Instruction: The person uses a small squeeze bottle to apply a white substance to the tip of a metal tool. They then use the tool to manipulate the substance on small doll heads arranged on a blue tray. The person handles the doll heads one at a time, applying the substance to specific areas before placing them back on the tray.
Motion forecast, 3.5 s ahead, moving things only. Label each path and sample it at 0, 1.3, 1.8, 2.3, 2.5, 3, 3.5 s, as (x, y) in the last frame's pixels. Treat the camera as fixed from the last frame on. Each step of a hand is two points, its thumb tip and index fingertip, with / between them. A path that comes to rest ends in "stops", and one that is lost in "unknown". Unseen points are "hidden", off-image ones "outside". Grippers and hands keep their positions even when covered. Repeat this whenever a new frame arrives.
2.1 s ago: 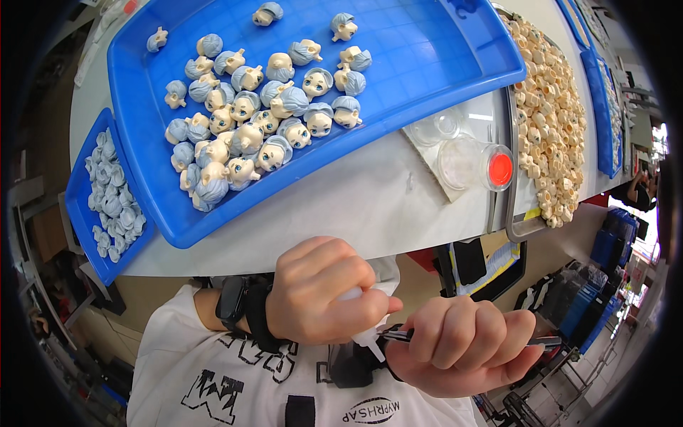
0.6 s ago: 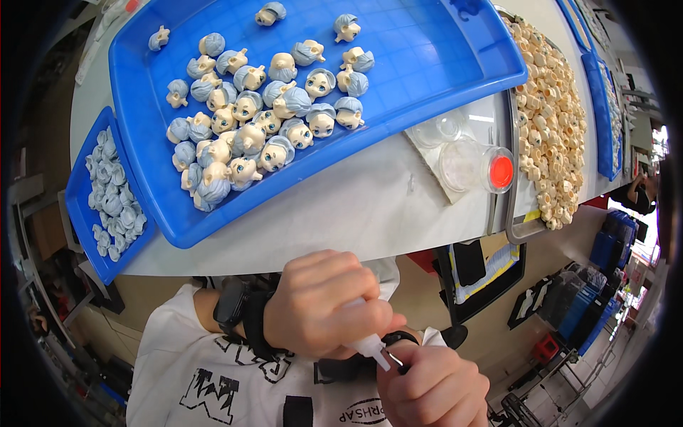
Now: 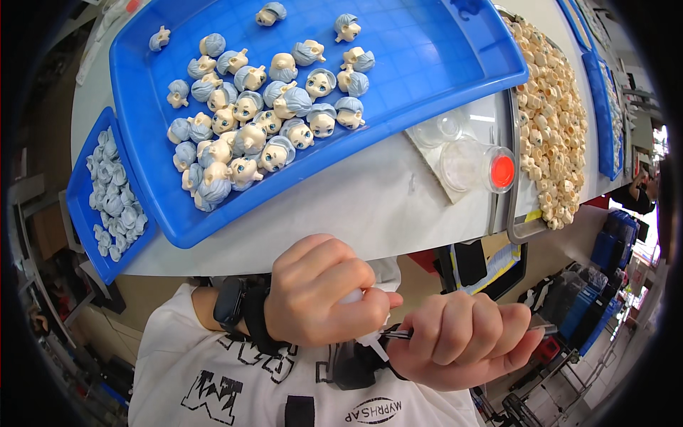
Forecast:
dark metal craft knife: (467, 333) (421, 385) (464, 344) (456, 327) (429, 374) (416, 385) (428, 367)
left hand: (393, 296)/(371, 300) (393, 321)/(368, 315) (393, 312)/(369, 310) (385, 300)/(358, 303) (391, 309)/(361, 308) (393, 316)/(362, 310) (389, 311)/(358, 309)
right hand: (545, 332)/(490, 350) outside (519, 362)/(477, 361) (524, 325)/(471, 341) (486, 410)/(448, 399) outside (480, 404)/(449, 392)

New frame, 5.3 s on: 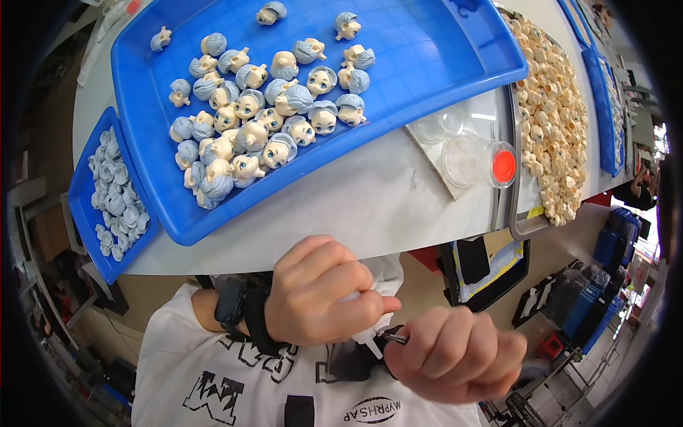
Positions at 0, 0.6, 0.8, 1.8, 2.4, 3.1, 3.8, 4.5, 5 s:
dark metal craft knife: (448, 352) (421, 380) (421, 379) (467, 318) (456, 314) (435, 374) (465, 335) (440, 364) (422, 381)
left hand: (389, 299)/(359, 302) (398, 317)/(368, 309) (397, 316)/(366, 309) (391, 291)/(358, 301) (384, 293)/(358, 302) (396, 313)/(368, 307) (392, 300)/(353, 307) (393, 301)/(356, 309) (402, 310)/(368, 312)
right hand: (527, 367)/(477, 373) outside/(424, 425) outside/(426, 423) (522, 304)/(480, 331) (521, 301)/(481, 327) outside/(439, 410) (516, 338)/(474, 349) (488, 390)/(459, 383) outside/(424, 423)

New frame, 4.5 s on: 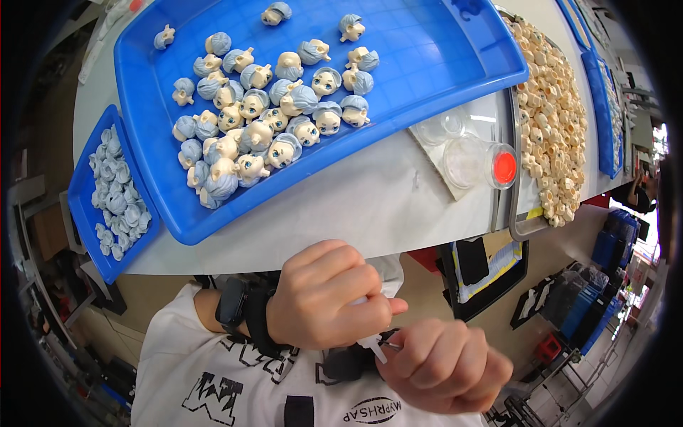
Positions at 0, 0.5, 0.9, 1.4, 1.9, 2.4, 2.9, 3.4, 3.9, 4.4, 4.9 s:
dark metal craft knife: (443, 363) (425, 380) (451, 349) (453, 321) (455, 303) (443, 365) (431, 372) (429, 384) (428, 383) (442, 371) (473, 334)
left hand: (396, 301)/(359, 309) (404, 310)/(371, 311) (399, 300)/(366, 307) (371, 309)/(358, 309) (362, 313)/(351, 310) (392, 306)/(382, 295) (398, 308)/(382, 289) (395, 320)/(376, 308) (388, 326)/(372, 313) (377, 318)/(367, 311) (352, 328)/(355, 308)
right hand: (491, 388)/(461, 382) outside/(427, 422) (508, 367)/(474, 369) (518, 300)/(475, 324) (502, 287)/(468, 315) (514, 409)/(475, 399) outside outside outside outside/(465, 411) (555, 324)/(483, 352)

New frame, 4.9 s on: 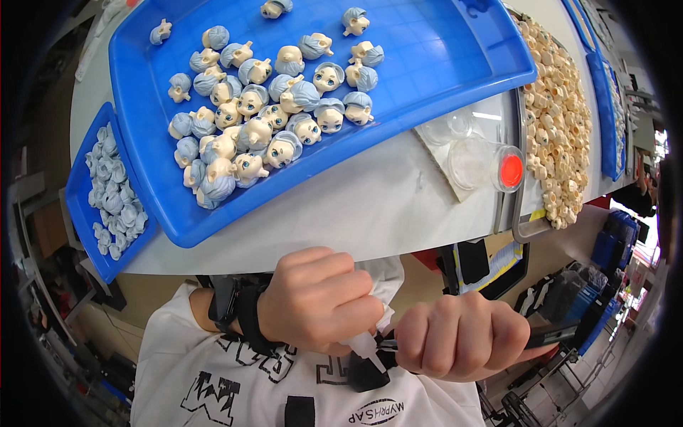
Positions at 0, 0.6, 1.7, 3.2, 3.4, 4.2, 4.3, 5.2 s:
small white squeeze bottle: (354, 334) (357, 338) (354, 339) (364, 342) (367, 343) (369, 353) (374, 357) (362, 339)
dark metal craft knife: (475, 339) (419, 391) (475, 332) (468, 347) (417, 394) (414, 399) (423, 397) (444, 383)
left hand: (353, 330)/(356, 311) (375, 317)/(358, 318) (358, 337)/(360, 316) (370, 334)/(362, 317) (384, 337)/(371, 321) (387, 334)/(371, 328) (387, 330)/(372, 329) (375, 339)/(376, 321)
right hand: (557, 332)/(484, 358) outside (551, 314)/(488, 348) (514, 318)/(478, 353) outside/(397, 425) outside outside outside

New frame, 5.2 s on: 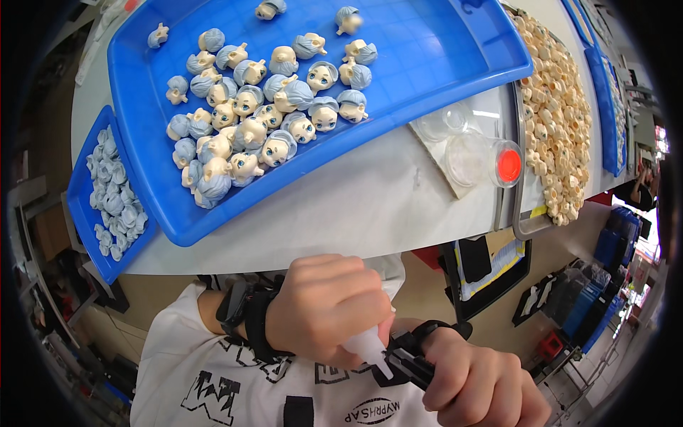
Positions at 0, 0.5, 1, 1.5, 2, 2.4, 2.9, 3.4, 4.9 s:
dark metal craft knife: (444, 383) (444, 388) (476, 371) (435, 392) (443, 390) (472, 366) (472, 355) (466, 356) (473, 349)
left hand: (375, 339)/(375, 321) (372, 340)/(365, 315) (366, 323)/(353, 318) (377, 322)/(365, 319) (375, 331)/(370, 310) (372, 328)/(364, 309) (382, 327)/(370, 313) (383, 324)/(368, 316) (373, 317)/(359, 306)
right hand: outside outside/(490, 417) (578, 367)/(494, 392) outside/(473, 419) outside/(466, 420) (524, 390)/(490, 391) (521, 360)/(499, 369) (514, 371)/(491, 369) (572, 347)/(494, 366)

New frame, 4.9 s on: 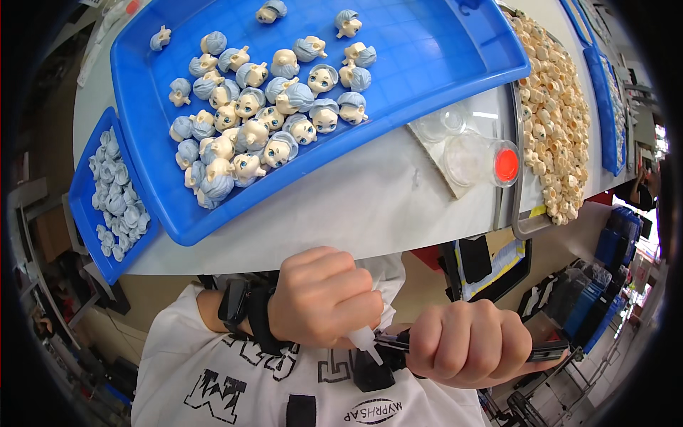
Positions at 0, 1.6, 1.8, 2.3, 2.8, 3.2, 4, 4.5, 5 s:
dark metal craft knife: (472, 346) (469, 353) (468, 347) (467, 348) (457, 363) (468, 344) (434, 378) (468, 350) (412, 392)
left hand: (372, 315)/(358, 304) (371, 294)/(353, 309) (368, 293)/(352, 310) (371, 293)/(352, 308) (369, 302)/(358, 299) (366, 311)/(357, 303) (372, 312)/(361, 301) (361, 290)/(349, 309) (369, 289)/(353, 309)
right hand: (572, 342)/(493, 363) (563, 354)/(492, 370) (564, 337)/(495, 360) (559, 347)/(487, 365) (531, 392)/(476, 388) (571, 341)/(490, 362) outside/(458, 415) (568, 345)/(486, 364) outside

